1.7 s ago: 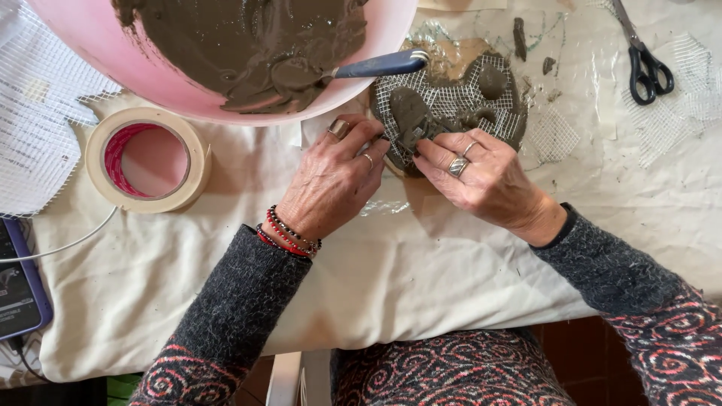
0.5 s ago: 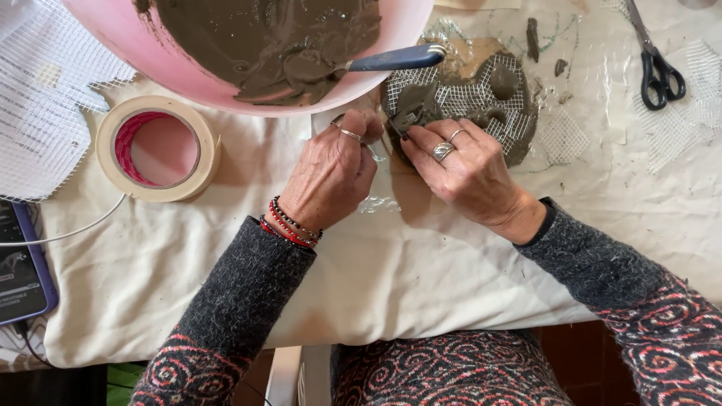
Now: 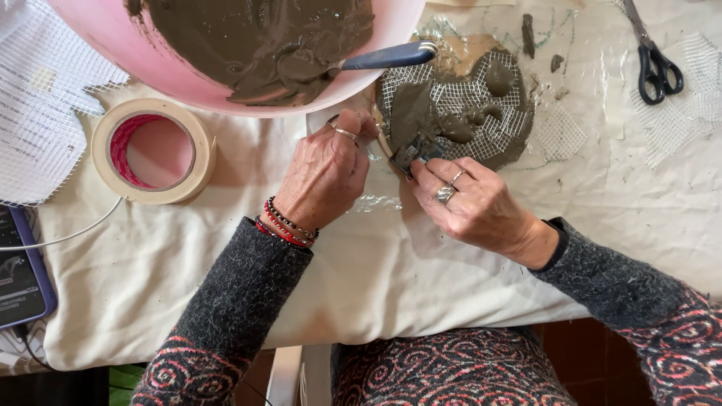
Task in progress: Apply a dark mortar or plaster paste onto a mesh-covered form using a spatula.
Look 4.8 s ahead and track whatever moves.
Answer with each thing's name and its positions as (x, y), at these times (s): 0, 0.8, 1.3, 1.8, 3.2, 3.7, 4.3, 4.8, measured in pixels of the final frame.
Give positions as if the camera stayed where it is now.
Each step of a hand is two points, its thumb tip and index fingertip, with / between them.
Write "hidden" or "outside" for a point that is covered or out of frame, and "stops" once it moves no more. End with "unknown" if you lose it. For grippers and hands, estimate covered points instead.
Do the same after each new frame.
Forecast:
small dark flat spatula: (415, 155) (401, 105) (414, 151) (441, 172) (431, 160) (451, 182) (426, 96) (435, 92)
left hand: (359, 151)/(363, 131) (353, 146)/(363, 127) (360, 143)/(363, 130) (350, 149)/(364, 131) (347, 150)/(365, 132) stops
right hand: (434, 195)/(423, 180) (416, 138)/(404, 120) (431, 187)/(419, 172) (460, 211)/(443, 193) (441, 203)/(428, 184) (463, 222)/(449, 204) (452, 114)/(442, 100) (452, 107)/(436, 97)

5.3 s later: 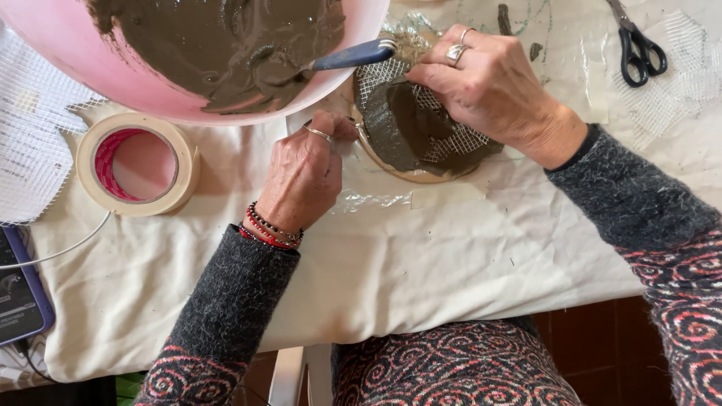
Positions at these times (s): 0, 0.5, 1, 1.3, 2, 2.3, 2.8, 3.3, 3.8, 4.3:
small dark flat spatula: (420, 68) (402, 116) (414, 148) (421, 158) (442, 175) (432, 132) (416, 136) (458, 138) (416, 138) (448, 152)
right hand: (428, 76)/(418, 77) (439, 139)/(417, 124) (443, 169)/(428, 156) (451, 183)/(435, 170) (471, 194)/(457, 187) (459, 133)/(454, 139) (451, 154)/(438, 145) (493, 142)/(473, 144) (449, 151)/(433, 147) (476, 169)/(461, 165)

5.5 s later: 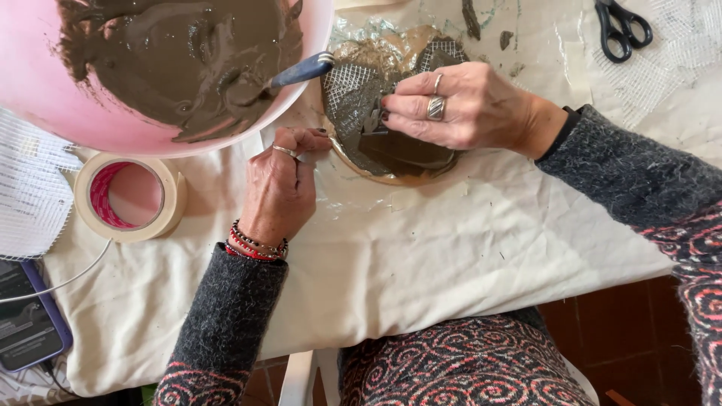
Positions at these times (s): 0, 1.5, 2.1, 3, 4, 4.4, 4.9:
small dark flat spatula: (378, 116) (448, 120) (475, 128) (433, 145) (487, 105) (499, 71) (415, 142)
right hand: (414, 112)/(395, 112) (483, 129)/(469, 133) (507, 145)/(493, 145) (445, 131)/(436, 120) (502, 92)/(497, 80) (521, 53)/(516, 39) (425, 129)/(417, 115)

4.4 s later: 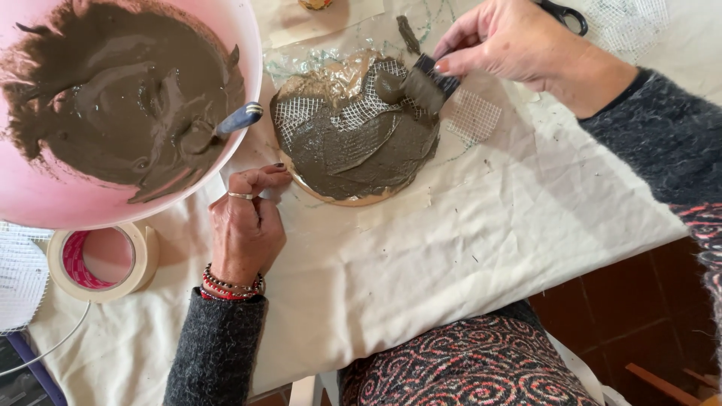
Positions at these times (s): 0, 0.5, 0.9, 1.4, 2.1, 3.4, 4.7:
small dark flat spatula: (430, 85) (364, 164) (396, 121) (418, 101) (448, 87) (383, 82) (388, 139)
left hand: (259, 196)/(269, 177) (262, 195)/(270, 179) (267, 192)/(268, 179) (262, 196)/(268, 179) (265, 192)/(272, 178) (268, 199)/(261, 160) (268, 202)/(262, 158)
right hand: (444, 65)/(438, 53) (371, 150)/(362, 139) (403, 106)/(395, 97) (428, 88)/(421, 77) (461, 71)/(452, 57) (410, 101)/(395, 92) (416, 158)/(399, 150)

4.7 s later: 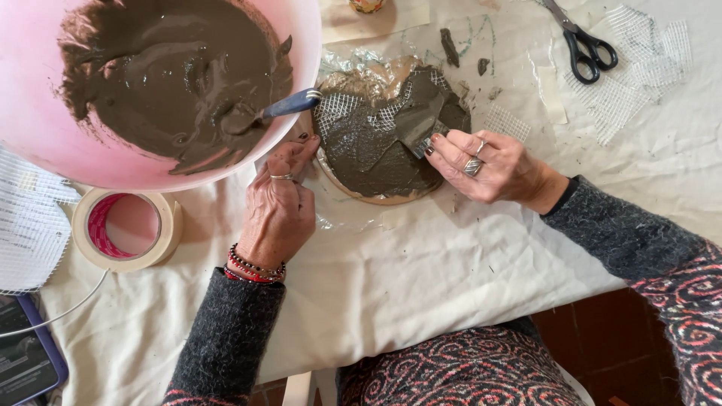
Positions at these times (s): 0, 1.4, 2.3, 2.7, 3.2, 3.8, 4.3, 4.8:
small dark flat spatula: (424, 139) (429, 131) (424, 125) (434, 76) (432, 106) (419, 124) (410, 109) (440, 70)
left hand: (295, 186)/(298, 141) (295, 188)/(308, 142) (293, 185)/(307, 138) (296, 187)/(301, 143) (292, 187)/(302, 140) (294, 187)/(300, 143) (295, 184)/(286, 132) (294, 188)/(302, 143)
right hand: (450, 161)/(434, 151) (447, 149)/(438, 142) (436, 146)/(428, 138) (451, 87)/(443, 78) (451, 119)/(442, 113) (446, 144)/(432, 134) (428, 134)/(418, 123) (463, 69)/(454, 70)

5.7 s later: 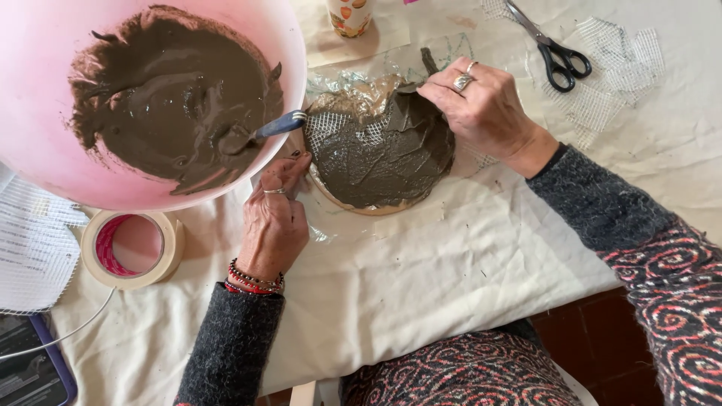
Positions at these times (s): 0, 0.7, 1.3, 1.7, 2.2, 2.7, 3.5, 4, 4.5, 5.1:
small dark flat spatula: (414, 89) (414, 101) (436, 151) (437, 101) (425, 115) (401, 133) (353, 178) (420, 98) (372, 140) (366, 176)
left hand: (285, 202)/(287, 164) (282, 200)/(268, 155) (284, 206)/(288, 162) (291, 200)/(296, 162) (309, 196)/(296, 178) (302, 202)/(315, 183) (296, 208)/(307, 179) (296, 211)/(302, 183) (295, 211)/(304, 181) (293, 210)/(295, 177)
right hand: (434, 89)/(425, 86) (441, 102)/(430, 102) (462, 167)/(449, 156) (459, 108)/(449, 98) (434, 135)/(427, 121) (412, 163)/(405, 140) (378, 205)/(362, 183) (434, 115)/(425, 100) (387, 164)/(376, 145) (388, 189)/(370, 172)

